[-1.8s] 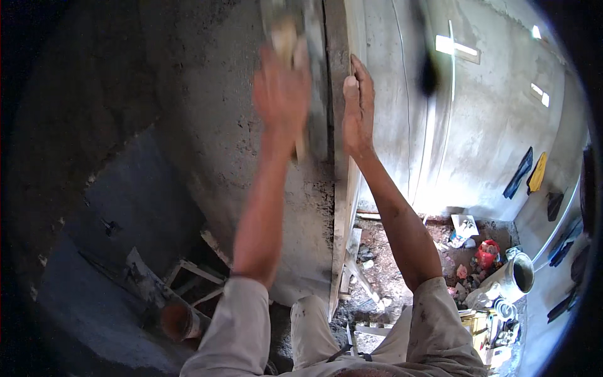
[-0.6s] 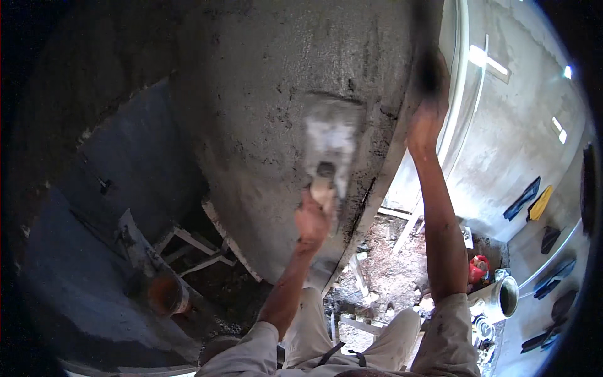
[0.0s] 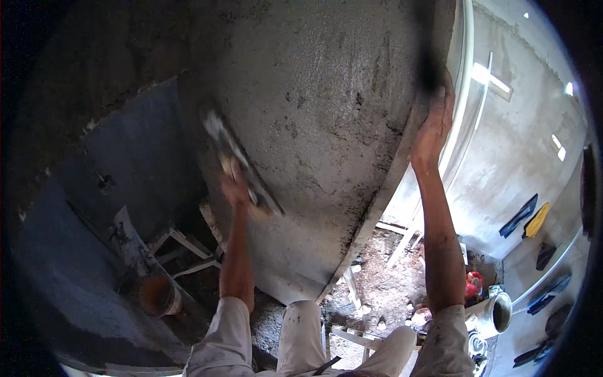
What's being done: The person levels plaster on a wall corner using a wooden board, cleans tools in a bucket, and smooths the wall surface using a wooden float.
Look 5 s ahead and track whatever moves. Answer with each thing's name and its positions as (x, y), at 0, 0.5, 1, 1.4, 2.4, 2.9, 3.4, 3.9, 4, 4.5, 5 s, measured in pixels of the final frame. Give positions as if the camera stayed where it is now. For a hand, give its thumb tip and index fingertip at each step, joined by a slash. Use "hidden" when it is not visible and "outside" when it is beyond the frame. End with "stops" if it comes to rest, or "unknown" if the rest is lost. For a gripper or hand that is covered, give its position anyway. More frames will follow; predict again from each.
wooden plastering float: (241, 165) (235, 122) (260, 159) (261, 206) (335, 90) (308, 157) (300, 148) (321, 157) (313, 172) (317, 159) (325, 133)
left hand: (235, 159)/(229, 161) (233, 121)/(222, 124) (267, 175)/(250, 173) (261, 206)/(249, 204) (343, 100)/(309, 101) (304, 187)/(286, 166) (304, 180)/(288, 165) (320, 179)/(299, 161) (319, 199)/(299, 182) (323, 183)/(301, 166) (329, 168)/(305, 148)
right hand: (440, 90)/(441, 69) (440, 85)/(447, 69) (447, 86)/(447, 67) (437, 85)/(432, 64) (432, 82)/(432, 60) (436, 86)/(434, 58) (436, 90)/(437, 61) (438, 87)/(434, 60) (435, 90)/(433, 61) (433, 94)/(432, 63) (425, 91)/(429, 71)

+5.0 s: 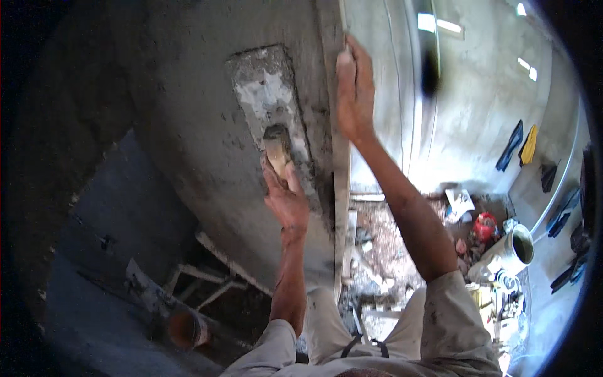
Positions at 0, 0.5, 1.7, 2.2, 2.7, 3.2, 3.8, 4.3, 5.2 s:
wooden plastering float: (273, 130) (270, 113) (268, 57) (264, 40) (266, 43) (282, 50) (290, 141) outside (202, 75)
left hand: (286, 160)/(261, 150) (289, 135)/(260, 130) (280, 72)/(246, 69) (281, 63)/(247, 67) (283, 57)/(246, 60) (298, 63)/(263, 58) (306, 163)/(277, 152) outside (198, 65)/(191, 68)

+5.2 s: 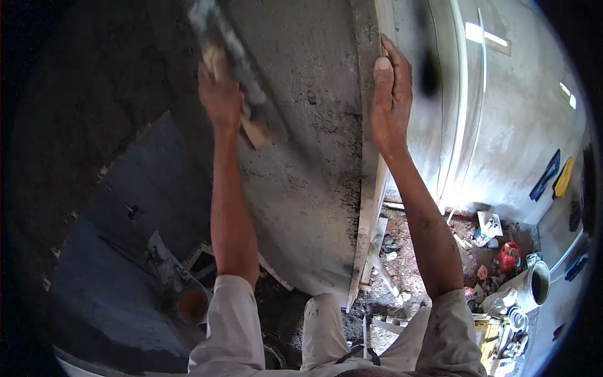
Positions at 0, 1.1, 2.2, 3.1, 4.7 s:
wooden plastering float: (236, 71) (263, 104) (276, 240) (261, 362) hidden
left hand: (230, 61)/(225, 63) (259, 122)/(242, 117) (291, 230)/(282, 231) (243, 349)/(252, 351) outside
right hand: (386, 65)/(384, 42) (393, 63)/(403, 39) (392, 70)/(411, 39) (410, 127)/(420, 109) (406, 365)/(391, 347)

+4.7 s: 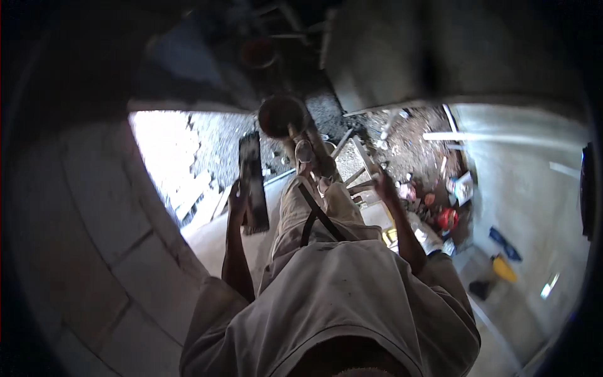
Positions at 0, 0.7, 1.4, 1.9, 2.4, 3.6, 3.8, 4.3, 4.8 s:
wooden plastering float: (252, 184) (280, 170) (295, 173) (283, 143) (269, 134) (279, 150) (287, 145) (275, 51) (290, 53)
pointed steel trowel: (291, 126) (291, 126) (306, 113) (309, 126) (294, 129) (302, 117) (309, 104) (309, 111) (318, 102)
left hand: (264, 170)/(256, 162) (274, 175)/(274, 171) (292, 174)/(287, 173) (274, 144)/(277, 145) (261, 135)/(263, 137) (279, 156)/(273, 144) (281, 154)/(274, 141) (270, 53)/(264, 50) (278, 44)/(271, 41)
right hand: (388, 176)/(392, 161) (317, 146)/(323, 134) (321, 131)/(317, 119) (331, 158)/(329, 146) (318, 149)/(310, 142) (338, 139)/(330, 131) (336, 129)/(332, 120) (319, 145)/(321, 138) (325, 141)/(331, 131)

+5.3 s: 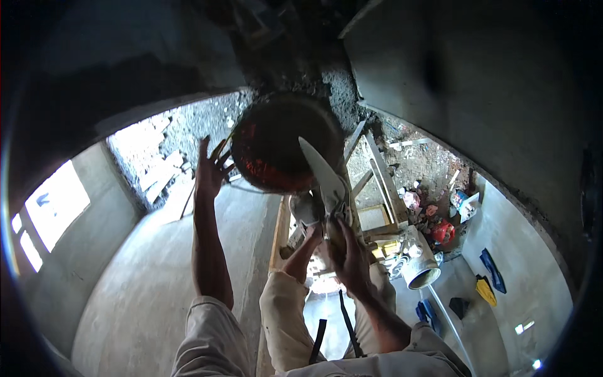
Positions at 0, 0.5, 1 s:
pointed steel trowel: (327, 184) (329, 142) (314, 124)
mortar bucket with wire handle: (286, 143) (310, 142) (297, 139)
left hand: (209, 136)/(216, 133) (265, 135)/(267, 135) (248, 131)/(256, 141)
right hand: (330, 240)/(340, 214) (340, 169)/(333, 153) (338, 134)/(330, 124)

